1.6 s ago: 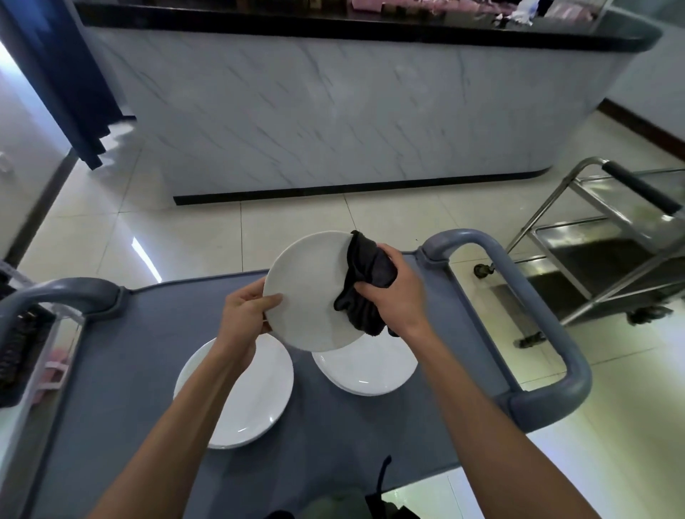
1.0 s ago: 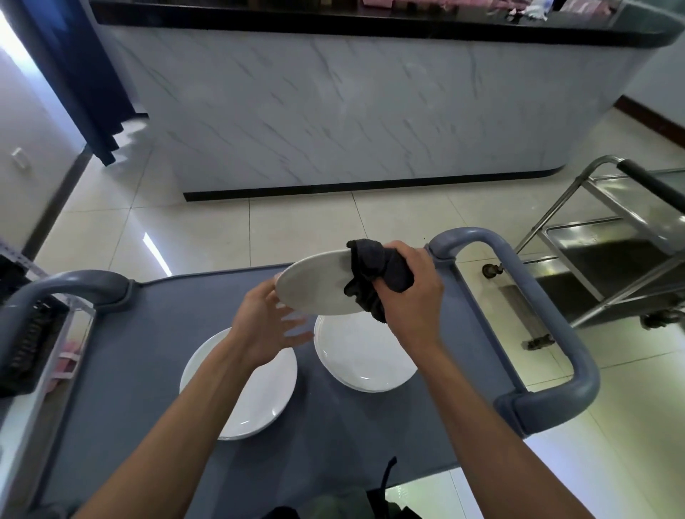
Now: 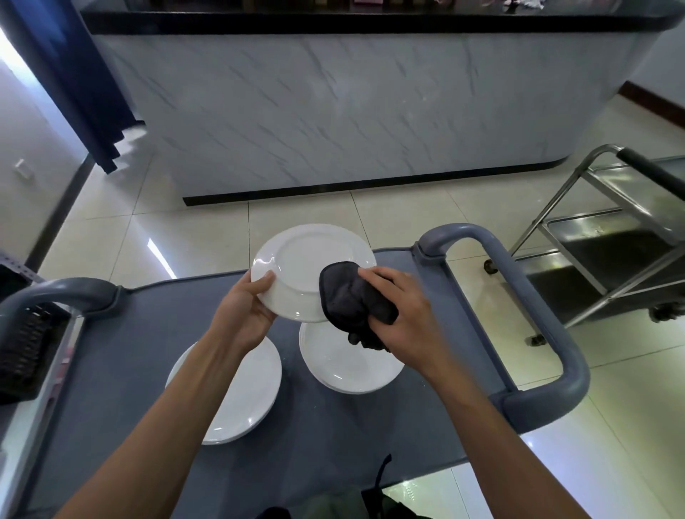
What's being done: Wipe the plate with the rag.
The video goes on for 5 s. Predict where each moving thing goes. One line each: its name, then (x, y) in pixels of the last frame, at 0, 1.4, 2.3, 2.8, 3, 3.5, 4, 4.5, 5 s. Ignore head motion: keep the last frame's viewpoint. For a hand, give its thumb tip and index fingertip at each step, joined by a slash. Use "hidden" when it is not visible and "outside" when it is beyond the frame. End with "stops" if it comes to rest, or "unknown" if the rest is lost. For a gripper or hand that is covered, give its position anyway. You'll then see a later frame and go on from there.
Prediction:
dark rag: (351, 301) (362, 313) (374, 291) (383, 313) (368, 329) (354, 343) (403, 296) (362, 292) (386, 298)
white plate: (314, 272) (349, 319) (348, 318) (321, 289) (319, 287) (318, 287) (351, 302) (361, 323) (341, 320)
left hand: (274, 275)/(279, 260) (342, 325)/(343, 294) (328, 334)/(327, 301) (305, 313)/(296, 281) (308, 312)/(296, 282) (298, 312)/(296, 284) (326, 323)/(329, 296) (356, 331)/(352, 297) (329, 333)/(328, 308)
right hand: (375, 311)/(364, 270) (360, 301)/(354, 278) (377, 267)/(371, 251) (384, 293)/(378, 272) (369, 315)/(363, 291) (357, 337)/(345, 315) (405, 279)/(398, 258) (363, 278)/(351, 256) (390, 279)/(383, 260)

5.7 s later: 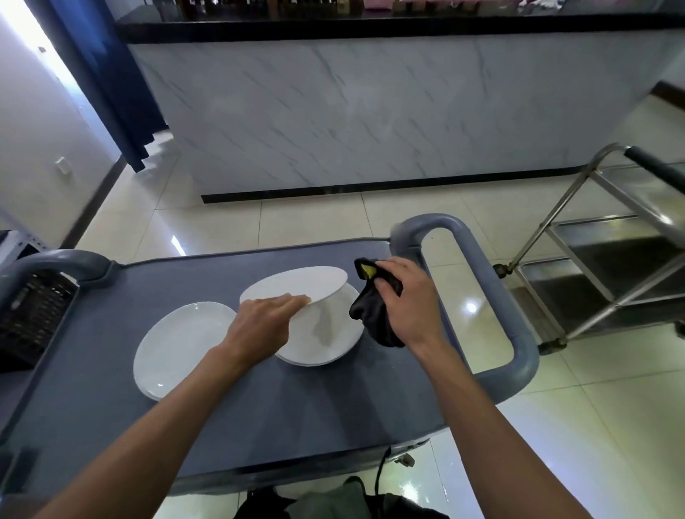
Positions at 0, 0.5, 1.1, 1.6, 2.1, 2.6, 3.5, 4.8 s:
dark rag: (376, 303) (377, 312) (369, 325) (348, 326) (271, 318) (145, 329) (176, 342) (168, 354)
white plate: (294, 287) (306, 300) (309, 313) stops
left hand: (278, 314)/(303, 302) (294, 348)/(317, 327) (310, 366)/(323, 345) (315, 352)/(315, 357) (236, 342)/(233, 350) (134, 362)/(135, 357) (153, 365)/(144, 357) (141, 383)/(157, 363)
right hand: (380, 279)/(377, 263) (379, 291)/(377, 275) (371, 304)/(369, 289) (351, 307)/(347, 292) (272, 300)/(266, 285) (147, 314)/(138, 299) (173, 365)/(176, 330) (171, 370)/(167, 341)

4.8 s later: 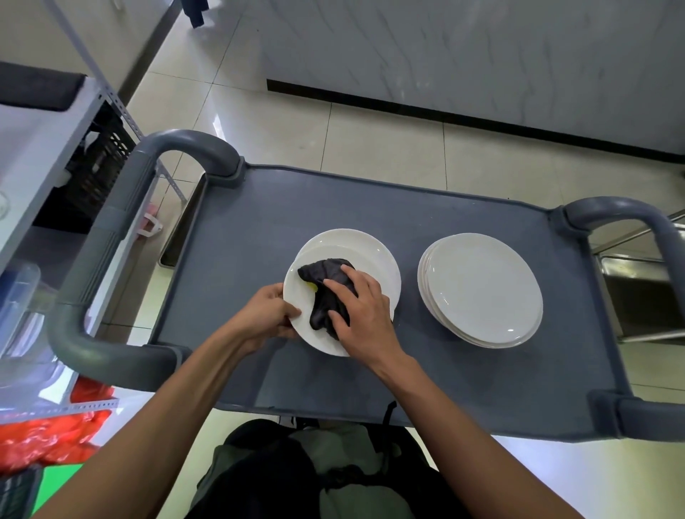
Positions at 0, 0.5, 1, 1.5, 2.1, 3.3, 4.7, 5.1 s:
dark rag: (329, 293) (326, 277) (373, 195) (399, 212) (363, 232) (352, 223) (364, 238) (373, 188)
white plate: (338, 301) (343, 294) (362, 240) (364, 201) (355, 192) (373, 213) (383, 239) (392, 251)
left hand: (297, 316)/(311, 298) (305, 311)/(320, 288) (329, 269)/(337, 239) (328, 240)/(337, 208) (317, 230)/(323, 199) (327, 249)/(341, 218) (334, 264)/(355, 234) (338, 267)/(362, 242)
right hand: (332, 312)/(327, 278) (335, 305)/(320, 271) (378, 215)/(373, 183) (402, 230)/(400, 196) (375, 269)/(359, 232) (378, 247)/(357, 208) (386, 268)/(364, 229) (393, 212)/(375, 170)

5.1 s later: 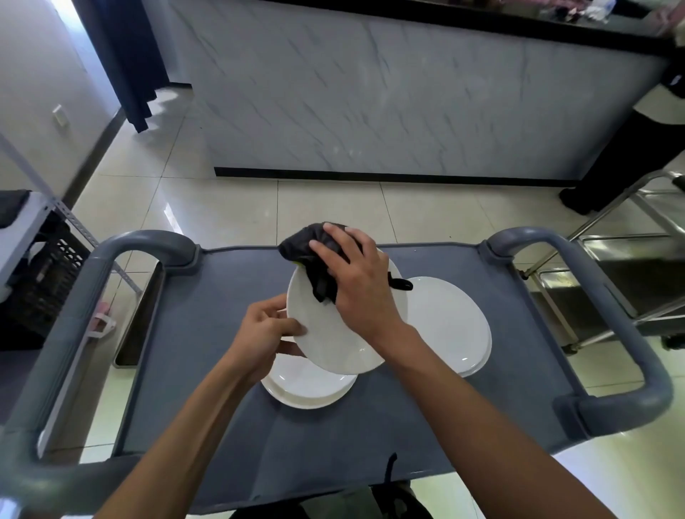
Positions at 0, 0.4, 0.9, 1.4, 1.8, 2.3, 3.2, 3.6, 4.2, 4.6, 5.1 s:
dark rag: (319, 257) (355, 247) (346, 279) (357, 269) (358, 270) (359, 276) (358, 274) (363, 290) (361, 312) (359, 309) (355, 286)
white plate: (347, 308) (328, 281) (325, 272) (328, 280) (344, 311) (341, 311) (335, 297) (337, 300) (327, 285) (322, 270) (348, 304)
left hand: (301, 332)/(318, 305) (287, 318)/(294, 289) (295, 305)/(298, 278) (291, 315)/(296, 289) (301, 331)/(314, 308) (300, 331)/(312, 303) (295, 295)/(316, 309) (307, 297)/(324, 321) (297, 298)/(301, 290) (293, 288)/(297, 274) (325, 312)/(329, 299)
right hand: (341, 274)/(318, 242) (371, 262)/(360, 234) (346, 309)/(334, 280) (365, 301)/(355, 268) (362, 281)/(378, 235) (357, 291)/(370, 231) (371, 284)/(385, 241) (382, 292)/(387, 265) (377, 328)/(373, 282) (371, 319)/(371, 278) (361, 284)/(367, 253)

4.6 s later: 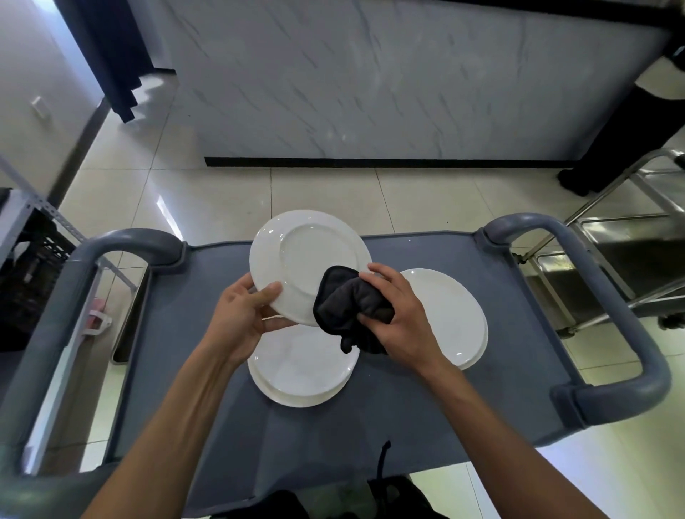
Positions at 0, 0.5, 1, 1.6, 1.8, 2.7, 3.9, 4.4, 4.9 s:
dark rag: (350, 307) (345, 284) (333, 301) (327, 254) (339, 246) (309, 281) (402, 268) (484, 280) (530, 319)
white plate: (310, 268) (338, 302) (330, 308) (322, 286) (317, 276) (283, 247) (340, 273) (413, 269) (441, 290)
left hand: (281, 288)/(284, 273) (314, 311)/(319, 298) (312, 318)/(317, 302) (301, 299)/(306, 279) (290, 298)/(294, 277) (253, 278)/(259, 259) (309, 290)/(312, 274) (388, 289)/(399, 284) (428, 321)/(450, 319)
right hand: (362, 317)/(362, 274) (351, 282)/(357, 248) (344, 311)/(326, 280) (343, 254)/(323, 230) (354, 239)/(341, 214) (294, 292)/(304, 249) (397, 257)/(395, 234) (484, 265)/(483, 243) (527, 306)/(525, 283)

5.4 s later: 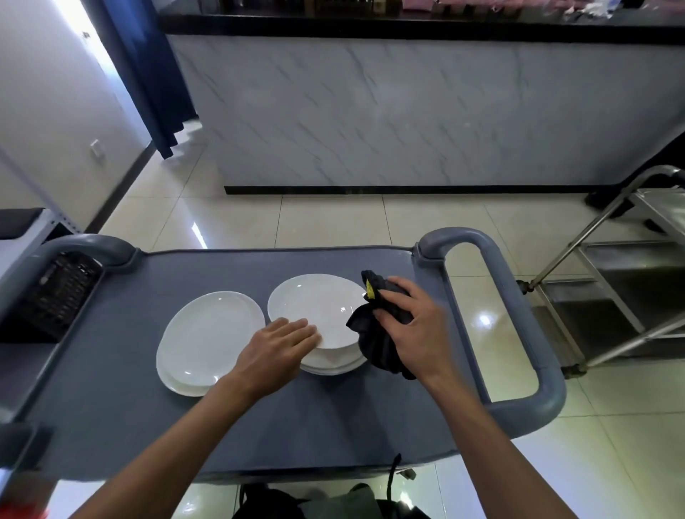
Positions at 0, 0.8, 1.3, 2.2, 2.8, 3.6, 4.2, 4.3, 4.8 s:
dark rag: (379, 324) (352, 340) (322, 346) (184, 352) (191, 341) (191, 342) (166, 305) (161, 294) (180, 236)
white plate: (212, 338) (212, 338) (212, 338) (212, 338) (208, 335) (200, 341) (177, 312) (174, 305) (173, 280)
left hand: (293, 339)/(313, 339) (303, 369)/(314, 360) (273, 360)/(273, 363) (168, 352)/(162, 348) (177, 346)/(166, 344) (167, 353)/(179, 340) (145, 335)/(156, 312) (143, 329)/(155, 304) (142, 304)/(153, 275)
right hand: (377, 312)/(375, 291) (349, 333)/(344, 313) (320, 340)/(314, 320) (189, 349)/(178, 336) (196, 341)/(189, 329) (195, 363)/(196, 328) (188, 331)/(154, 307) (184, 318)/(152, 298) (198, 251)/(185, 233)

